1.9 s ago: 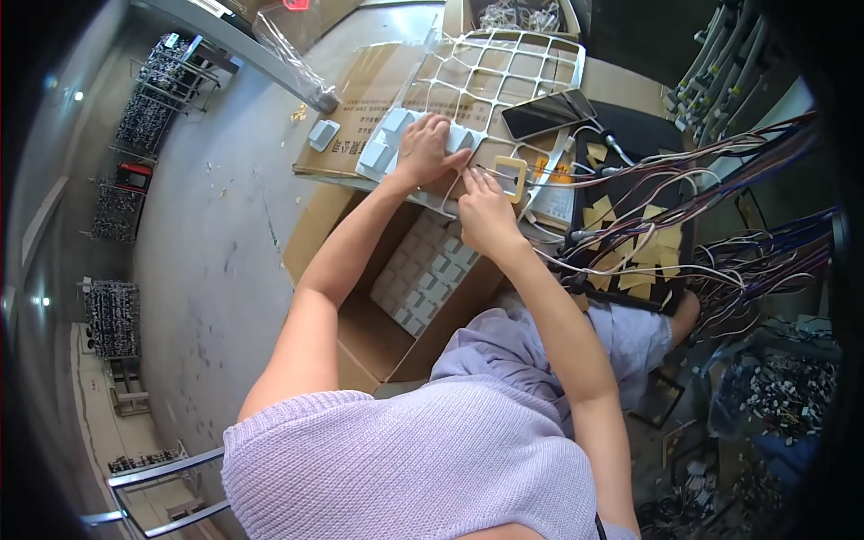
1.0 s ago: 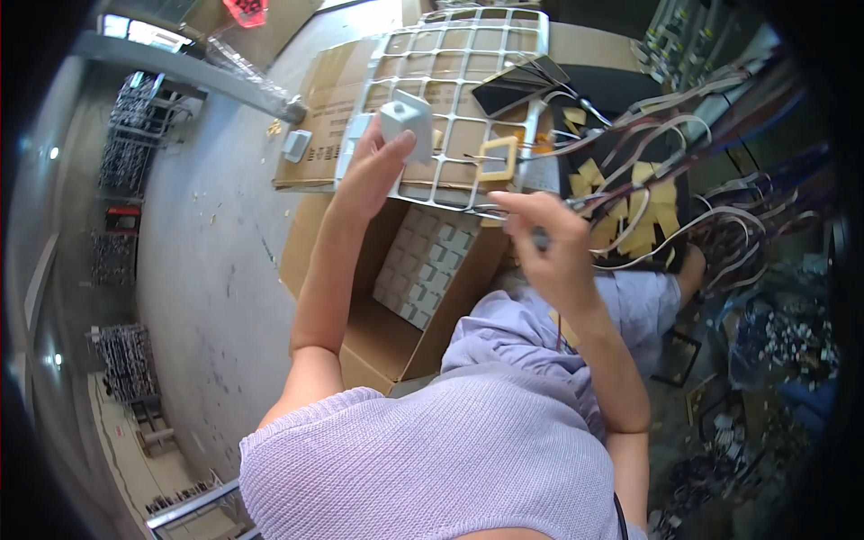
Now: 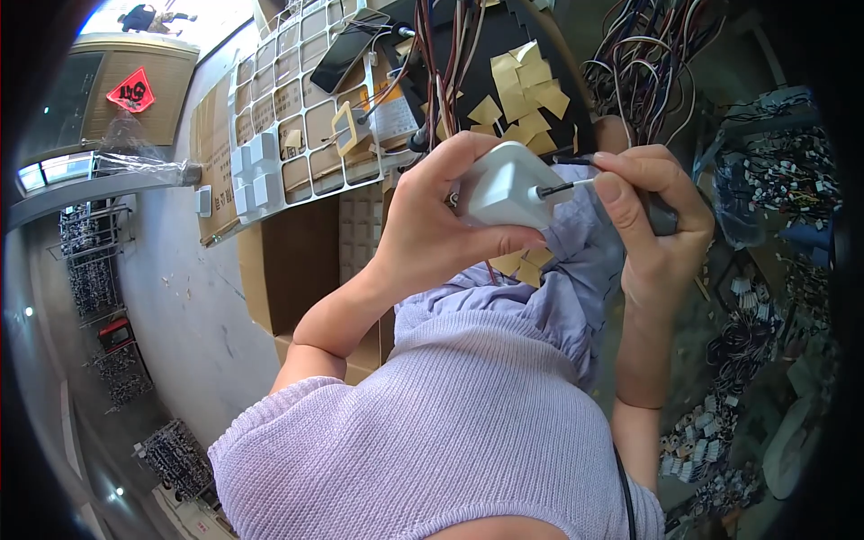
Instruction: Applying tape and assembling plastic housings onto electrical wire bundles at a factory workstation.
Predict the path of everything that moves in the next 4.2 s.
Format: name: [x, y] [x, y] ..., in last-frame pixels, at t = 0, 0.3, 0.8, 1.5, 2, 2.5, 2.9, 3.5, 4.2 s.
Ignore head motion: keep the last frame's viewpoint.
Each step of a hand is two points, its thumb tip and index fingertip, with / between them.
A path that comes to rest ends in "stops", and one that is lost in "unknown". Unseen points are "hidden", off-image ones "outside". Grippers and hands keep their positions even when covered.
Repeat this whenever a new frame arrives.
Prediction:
white plastic housing with tan rim: [509, 189] [511, 189] [523, 197] [540, 241] [653, 212] [694, 239] [677, 241] [674, 246] [670, 239]
red and white wire with black connector: [574, 184] [572, 193] [590, 208] [667, 222] [608, 233] [662, 253] [657, 252] [663, 267] [639, 270]
gray tape roll: [660, 215] [648, 230] [662, 245] hidden hidden [685, 293] [691, 294] [700, 309] [686, 319]
left hand: [540, 250]/[514, 158] [541, 244]/[515, 158] [537, 237]/[523, 165] [534, 244]/[550, 233] [559, 232]/[576, 238] [638, 240]/[651, 229] [631, 237]/[639, 230] [632, 261]/[644, 242] [597, 176]/[666, 278]
right hand: [598, 183]/[603, 166] [597, 206]/[597, 197] [617, 219]/[621, 211] [585, 252]/[592, 222] [645, 274]/[652, 247] [672, 271]/[671, 269] [671, 270]/[671, 266] [676, 282]/[677, 282] [659, 287]/[664, 288]

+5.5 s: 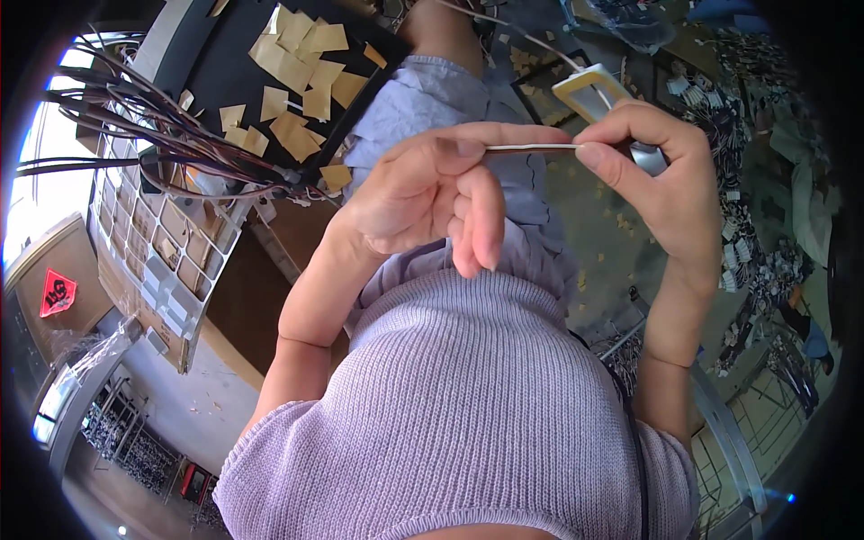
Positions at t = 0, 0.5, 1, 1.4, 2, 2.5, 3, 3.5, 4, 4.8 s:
white plastic housing with tan rim: [594, 96] [571, 89] [493, 79] [496, 78] [500, 75] [506, 79] [425, 25] [508, 40] [469, 38] [471, 41]
red and white wire with black connector: [532, 147] [516, 169] [478, 143] [485, 135] [498, 128] [498, 130] [417, 62] [497, 77] [488, 71] [489, 76]
gray tape roll: [648, 157] [622, 170] [494, 146] [377, 106] [246, 85] stops
black foam square: hidden hidden hidden hidden hidden hidden [439, 141] [498, 149] [497, 149] [551, 110]
left hand: [466, 139]/[551, 144] [489, 208]/[540, 152] [461, 159]/[461, 151] [462, 151]/[464, 144] [473, 143]/[470, 135] [476, 145]/[476, 141] [412, 89]/[417, 87] [474, 105]/[469, 99] stops
right hand: [588, 154]/[590, 148] [573, 155]/[580, 149] [473, 148]/[464, 116] [267, 79]/[252, 61] [244, 5]/outside outside [460, 135]/[466, 121] [508, 136]/[520, 126] [513, 141]/[535, 112] [556, 105]/[556, 83]

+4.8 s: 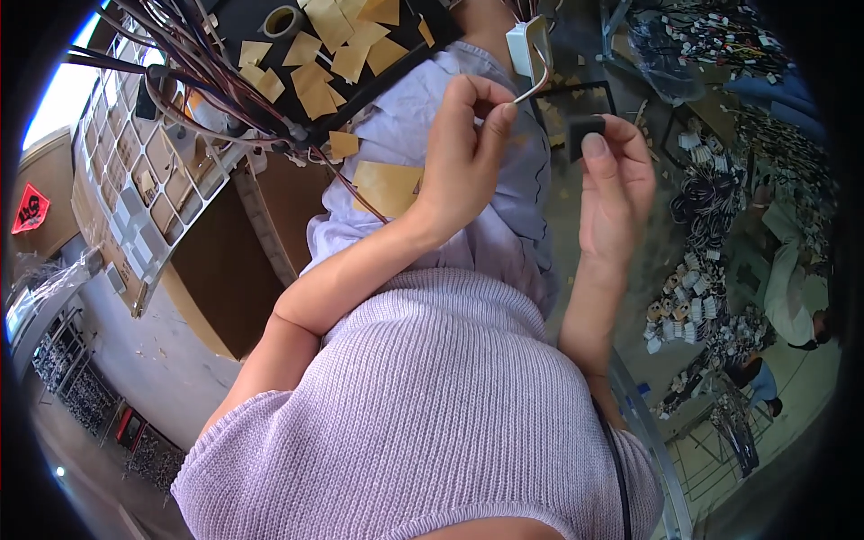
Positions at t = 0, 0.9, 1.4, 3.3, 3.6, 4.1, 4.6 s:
white plastic housing with tan rim: [529, 47] [528, 58] [552, 72] [447, 111] [419, 126] [372, 154] [416, 176]
red and white wire with black connector: [535, 86] [545, 73] [519, 24] outside outside outside [577, 124]
black foam square: [586, 138] [542, 109] [516, 112] hidden hidden hidden hidden
left hand: [512, 105]/[504, 100] [519, 126]/[517, 122] [489, 111]/[484, 76] [441, 81]/[463, 89] [402, 84]/[424, 99] [397, 118]/[420, 132] [441, 177]/[473, 153]
right hand: [593, 135]/[597, 114] [538, 123]/[566, 94] [543, 119]/[544, 101] [371, 175]/[378, 154] [360, 207]/[368, 163] [429, 144]/[437, 140] unknown

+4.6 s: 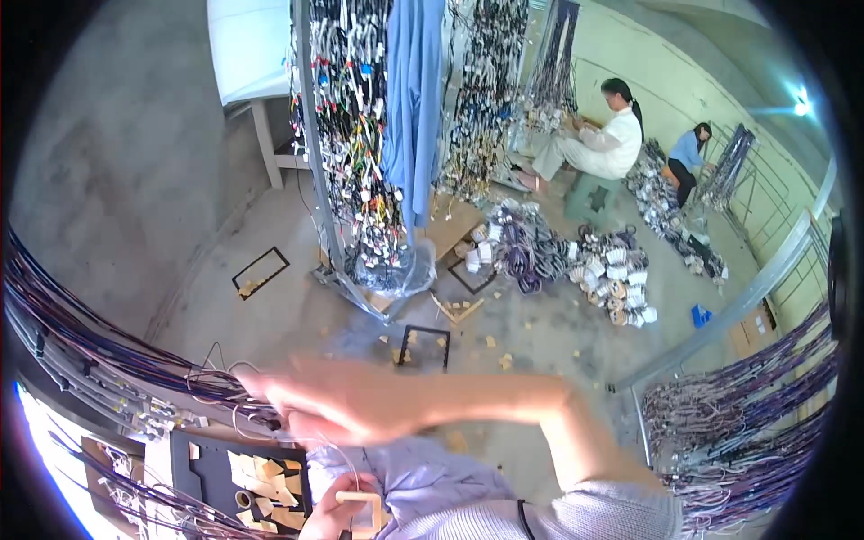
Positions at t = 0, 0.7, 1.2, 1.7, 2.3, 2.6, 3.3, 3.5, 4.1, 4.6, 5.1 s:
white plastic housing with tan rim: [360, 513] [355, 527] [309, 516] [345, 529] outside outside [416, 539] [401, 532] [352, 481] [350, 468] [312, 433]
red and white wire with black connector: [340, 455] [270, 433] [302, 450] [288, 440] [403, 472] [386, 469] [361, 466] [356, 450] [344, 442] [322, 429] [333, 451]
black foam square: hidden hidden hidden hidden hidden hidden [406, 528] [388, 511] [342, 462] hidden hidden
left hand: [367, 504]/[369, 481] [346, 511]/[355, 500] [295, 499]/[305, 489] [343, 520]/[352, 512] outside/[438, 526] outside/[441, 529] [425, 539]/[421, 519] [404, 530]/[388, 503] [358, 481]/[326, 451] [329, 458]/[341, 436] [308, 429]/[294, 413]
right hand: [301, 438]/[256, 393] [343, 509]/[325, 499] [317, 430]/[315, 414] [359, 497]/[365, 489] [434, 528]/[429, 527] [436, 523]/[429, 519] [405, 516]/[395, 511] [400, 511]/[388, 510] [351, 450]/[332, 446] [331, 421]/[330, 418] [355, 462]/[358, 446]

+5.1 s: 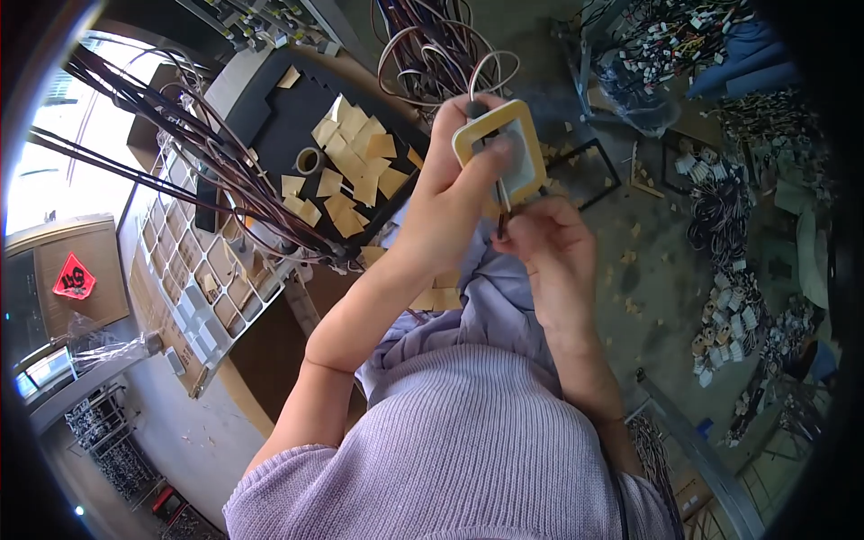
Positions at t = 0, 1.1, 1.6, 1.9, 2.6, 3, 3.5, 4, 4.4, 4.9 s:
white plastic housing with tan rim: [502, 154] [537, 136] [634, 207] [639, 202] [552, 289] [503, 222] [524, 263] [514, 270] [491, 250] [517, 251]
red and white wire with black connector: [502, 196] [519, 75] [628, 114] [633, 111] [550, 188] [489, 172] [519, 166] [505, 170] [466, 217] [525, 168]
gray tape roll: [309, 161] [309, 161] [309, 161] [309, 161] [309, 161] [429, 185] [601, 242] [587, 249] [572, 265] [571, 247]
black foam square: hidden hidden [659, 183] [663, 178] hidden hidden [512, 242] [497, 245] [513, 243] [530, 240]
left hand: [506, 144]/[499, 112] [550, 152]/[545, 113] [628, 204]/[633, 161] [646, 194]/[656, 175] [573, 257]/[588, 261] [510, 231]/[539, 223] [512, 297]/[553, 239] [511, 308]/[540, 219] [471, 266]/[511, 224] [530, 280]/[542, 220]
right hand: [510, 230]/[529, 215] [543, 220]/[575, 179] [647, 207]/[633, 192] [685, 237]/[696, 204] [351, 171]/[340, 164] [324, 199]/[330, 187] [575, 255]/[595, 218] [558, 274]/[573, 226] [543, 283]/[555, 248] [550, 273]/[566, 225]

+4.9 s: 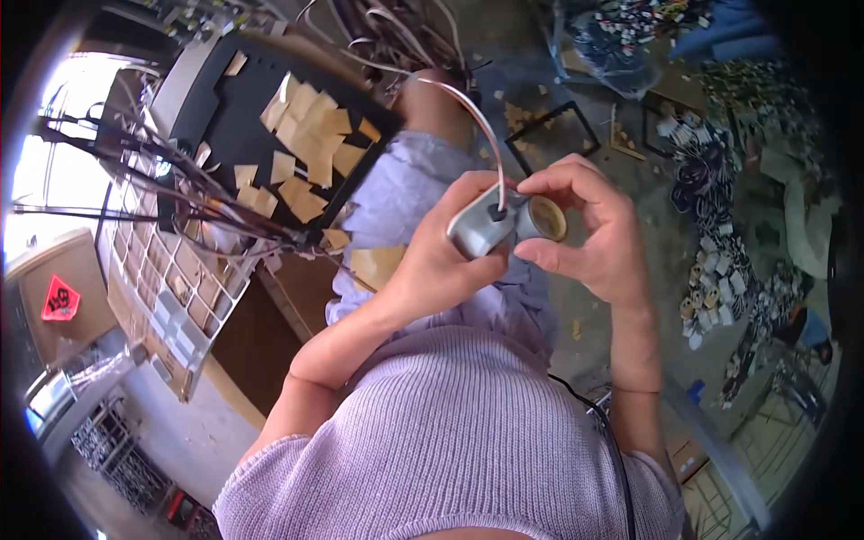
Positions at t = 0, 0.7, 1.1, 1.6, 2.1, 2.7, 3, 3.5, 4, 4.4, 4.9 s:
white plastic housing with tan rim: [483, 224] [483, 207] [506, 308] [493, 322] [497, 233] [495, 300] [481, 270] [493, 258] [483, 233] [492, 283] [495, 280]
red and white wire with black connector: [487, 132] [502, 125] [514, 166] [542, 172] [511, 141] [519, 159] [485, 148] [500, 153] [510, 140] [506, 155] [485, 150]
gray tape roll: [541, 220] [505, 252] [504, 233] [477, 248] [544, 220] [501, 238] [531, 215] [486, 214] [526, 225] [503, 232] [490, 211]
left hand: [500, 256]/[509, 189] [502, 228]/[488, 171] [491, 326]/[557, 324] [467, 323]/[545, 357] [514, 268]/[523, 237] [475, 283]/[556, 314] [473, 280]/[536, 274] [504, 278]/[529, 261] [503, 265]/[508, 234] [501, 241]/[547, 263] [507, 240]/[516, 240]
right hand: [520, 249]/[536, 195] [501, 285]/[507, 180] [530, 263]/[486, 181] [520, 276]/[508, 266] [530, 241]/[525, 217] [544, 295]/[490, 248] [526, 244]/[511, 216] [528, 229]/[510, 177] [537, 211]/[515, 213] [510, 244]/[494, 229] [506, 226]/[501, 196]

